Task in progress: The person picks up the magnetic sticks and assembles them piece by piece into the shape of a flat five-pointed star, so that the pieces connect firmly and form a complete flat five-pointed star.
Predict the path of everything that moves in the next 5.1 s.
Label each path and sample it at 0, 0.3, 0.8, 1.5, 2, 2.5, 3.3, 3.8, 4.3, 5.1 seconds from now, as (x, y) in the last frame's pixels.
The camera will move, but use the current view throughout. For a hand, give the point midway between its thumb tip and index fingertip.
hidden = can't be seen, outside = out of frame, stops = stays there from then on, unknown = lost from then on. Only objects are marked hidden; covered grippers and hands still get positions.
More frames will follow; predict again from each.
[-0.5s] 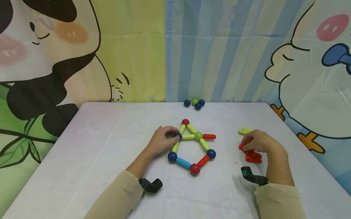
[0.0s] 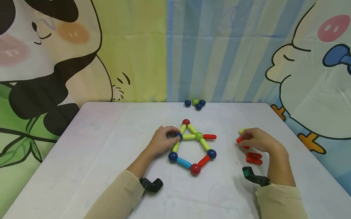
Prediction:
red magnetic stick: (243, 144) (238, 136) (225, 137) (220, 149) (216, 144) stops
dark blue magnetic ball: (199, 106) (199, 106) (199, 106) (199, 106) (199, 106) (199, 106) (199, 106) (199, 107) (200, 109) (212, 108)
right hand: (239, 144) (233, 137) (222, 138) (218, 148) (216, 139) (217, 133) (202, 106) (198, 108) (198, 108) (211, 106)

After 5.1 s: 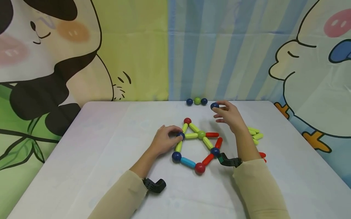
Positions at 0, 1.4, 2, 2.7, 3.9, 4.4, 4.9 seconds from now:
red magnetic stick: (212, 134) (212, 134) (207, 131) (199, 129) (192, 128) stops
red magnetic stick: (219, 144) (219, 144) (217, 137) (209, 133) (202, 129) stops
dark blue magnetic ball: (214, 106) (223, 135) (216, 128) (205, 124) (196, 122) stops
lime green magnetic stick: (255, 142) (255, 142) (255, 142) (255, 142) (255, 142) (255, 142) (248, 140)
right hand: (213, 105) (220, 134) (217, 135) (207, 137) (226, 125) (251, 134) (244, 141)

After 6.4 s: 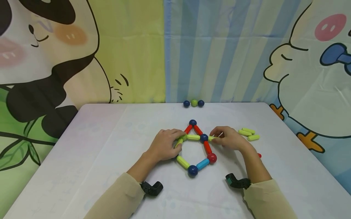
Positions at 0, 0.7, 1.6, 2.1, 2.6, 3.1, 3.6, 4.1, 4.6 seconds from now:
lime green magnetic stick: (253, 137) (253, 137) (253, 138) (251, 140) (247, 137) (234, 140) (224, 148) (221, 151) (219, 150)
right hand: (211, 139) (212, 137) (253, 135) (252, 143) (246, 138) (233, 141) (222, 149) (222, 149) (222, 145)

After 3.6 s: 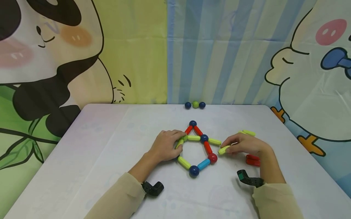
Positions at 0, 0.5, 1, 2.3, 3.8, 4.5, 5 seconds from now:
lime green magnetic ball: (195, 105) (195, 105) (195, 105) (195, 105) (204, 106) (223, 127) (226, 141)
right hand: (223, 150) (223, 150) (222, 146) (196, 107) (202, 105) (220, 126) (224, 139)

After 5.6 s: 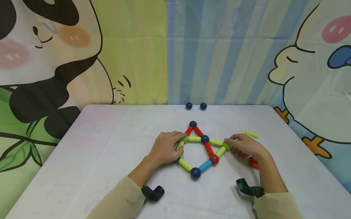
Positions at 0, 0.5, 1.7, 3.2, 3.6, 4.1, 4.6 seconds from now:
red magnetic stick: (189, 131) (186, 130) (180, 147) hidden hidden hidden hidden
red magnetic stick: (199, 131) (196, 130) (186, 135) hidden hidden hidden hidden
lime green magnetic stick: (216, 142) (215, 139) (197, 129) (193, 129) stops
lime green magnetic stick: (220, 152) (220, 147) (207, 130) (202, 131) stops
lime green magnetic ball: (227, 145) (224, 140) (202, 124) (197, 124) stops
lime green magnetic stick: hidden hidden (247, 137) (245, 136) (243, 133) (224, 140) (220, 140)
right hand: (225, 144) (225, 139) (213, 138) (247, 138) (243, 136) (223, 142) (217, 142)

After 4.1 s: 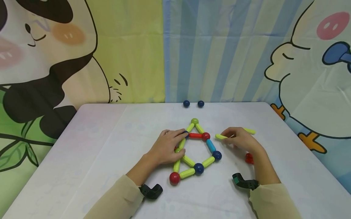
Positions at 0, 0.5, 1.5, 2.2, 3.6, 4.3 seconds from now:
lime green magnetic stick: (250, 131) (250, 131) (250, 131) (247, 132) (235, 133) (227, 149)
right hand: (221, 139) (215, 139) (249, 131) (248, 133) (234, 133) (226, 149)

